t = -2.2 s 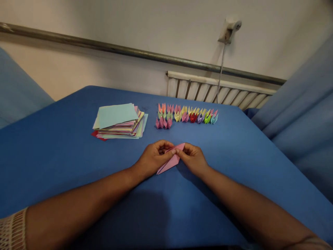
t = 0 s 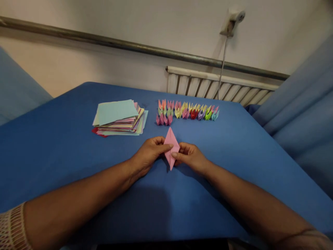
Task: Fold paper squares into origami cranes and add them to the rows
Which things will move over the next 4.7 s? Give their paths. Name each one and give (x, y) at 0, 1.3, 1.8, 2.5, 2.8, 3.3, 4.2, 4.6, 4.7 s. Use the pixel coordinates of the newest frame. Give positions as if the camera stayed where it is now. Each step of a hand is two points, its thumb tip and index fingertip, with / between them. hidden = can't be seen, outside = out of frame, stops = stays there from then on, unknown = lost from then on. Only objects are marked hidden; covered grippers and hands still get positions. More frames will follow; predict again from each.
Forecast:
pink origami paper: (171, 149) (176, 150) (181, 151) (173, 151) (173, 151) (176, 148) (174, 150) (176, 152) (177, 153)
left hand: (175, 146)/(172, 146) (169, 149)/(170, 146) (172, 169)/(182, 151) (166, 175)/(168, 149) (168, 170)/(168, 143) (177, 185)/(180, 154) (169, 184)/(167, 155) (172, 159)/(175, 152) (176, 159)/(179, 153)
right hand: (172, 153)/(175, 154) (181, 147)/(186, 152) (191, 147)/(194, 148) (177, 176)/(178, 153) (177, 176)/(177, 153) (176, 176)/(175, 154) (184, 153)/(178, 148) (181, 159)/(177, 150) (181, 158)/(178, 151)

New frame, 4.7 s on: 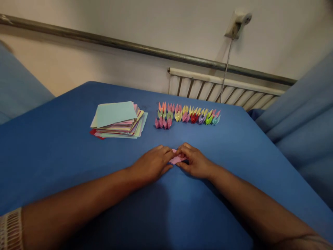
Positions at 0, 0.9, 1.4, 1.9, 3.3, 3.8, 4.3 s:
left hand: (174, 166)/(177, 159) (170, 159)/(172, 160) (167, 163)/(175, 162) (172, 155)/(175, 148) (171, 157)/(175, 153) (173, 160)/(177, 157) (171, 162)/(176, 160)
right hand: (179, 164)/(176, 157) (179, 159)/(178, 160) (179, 165)/(177, 166) (178, 165)/(175, 165) (178, 165)/(176, 162) stops

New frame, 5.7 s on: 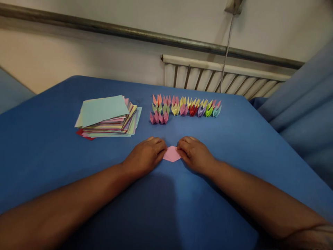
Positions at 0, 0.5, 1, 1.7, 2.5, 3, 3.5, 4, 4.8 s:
pink origami paper: (172, 153) (173, 154) (172, 154) (171, 138) (170, 142) (171, 142) (172, 141) (166, 142) (168, 143)
left hand: (167, 152)/(166, 153) (163, 154)/(165, 153) (169, 152)/(171, 145) (169, 140)/(169, 140) (166, 145)/(166, 148) (164, 146)/(171, 144) (163, 146)/(170, 147) (165, 142)/(167, 138) (167, 141)/(167, 139)
right hand: (178, 150)/(178, 152) (181, 148)/(181, 147) (173, 152)/(176, 149) (176, 139)/(175, 141) (175, 144)/(175, 147) (179, 142)/(178, 144) (176, 145)/(176, 143) (173, 153)/(167, 148) (172, 153)/(167, 149)

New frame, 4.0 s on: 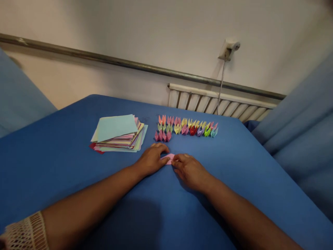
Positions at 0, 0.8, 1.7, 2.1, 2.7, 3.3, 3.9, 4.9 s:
left hand: (169, 159)/(171, 155) (171, 158)/(171, 156) (173, 165)/(172, 164) (171, 161)/(171, 163) (172, 161)/(171, 162) (173, 160)/(171, 162) (171, 160)/(173, 159) (172, 158)/(173, 159)
right hand: (176, 170)/(171, 165) (175, 170)/(171, 166) (176, 166)/(172, 163) (177, 162)/(174, 162) (177, 160)/(175, 163) (178, 160)/(176, 163) (177, 162)/(175, 158) (176, 165)/(174, 161)

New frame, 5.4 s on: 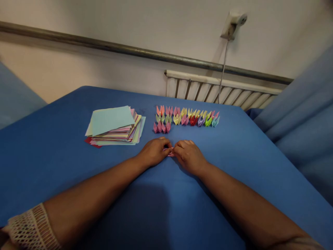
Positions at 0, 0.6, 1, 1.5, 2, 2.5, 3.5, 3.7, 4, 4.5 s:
left hand: (173, 150)/(172, 150) (168, 150)/(171, 151) (171, 151)/(169, 154) (172, 151)/(170, 152) (170, 155)/(172, 155) (167, 154)/(172, 154) (171, 152)/(172, 150) stops
right hand: (173, 154)/(172, 154) (176, 151)/(175, 153) (176, 154)/(173, 152) (176, 155)/(173, 154) (175, 162)/(170, 158) (176, 163)/(169, 155) (175, 163)/(170, 158) stops

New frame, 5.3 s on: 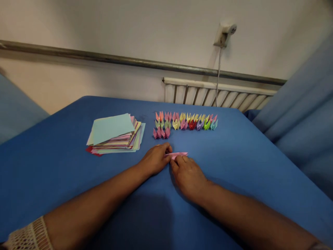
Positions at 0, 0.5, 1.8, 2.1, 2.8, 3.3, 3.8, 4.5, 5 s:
pink origami paper: (176, 155) (173, 146) (175, 154) (173, 150) (177, 156) (176, 155) (176, 152) (177, 155) (175, 158)
left hand: (171, 156)/(172, 153) (175, 148)/(171, 148) (176, 153)/(173, 154) (176, 151)/(172, 143) (178, 152)/(175, 155) (176, 151)/(172, 150) (174, 152)/(177, 148) (175, 152)/(172, 153) (176, 150)/(173, 154)
right hand: (175, 170)/(171, 161) (176, 152)/(177, 152) (177, 154)/(178, 147) (177, 152)/(178, 156) (178, 150)/(181, 156) (178, 151)/(185, 149) (180, 150)/(179, 149) (177, 151)/(182, 152) (177, 152)/(180, 156)

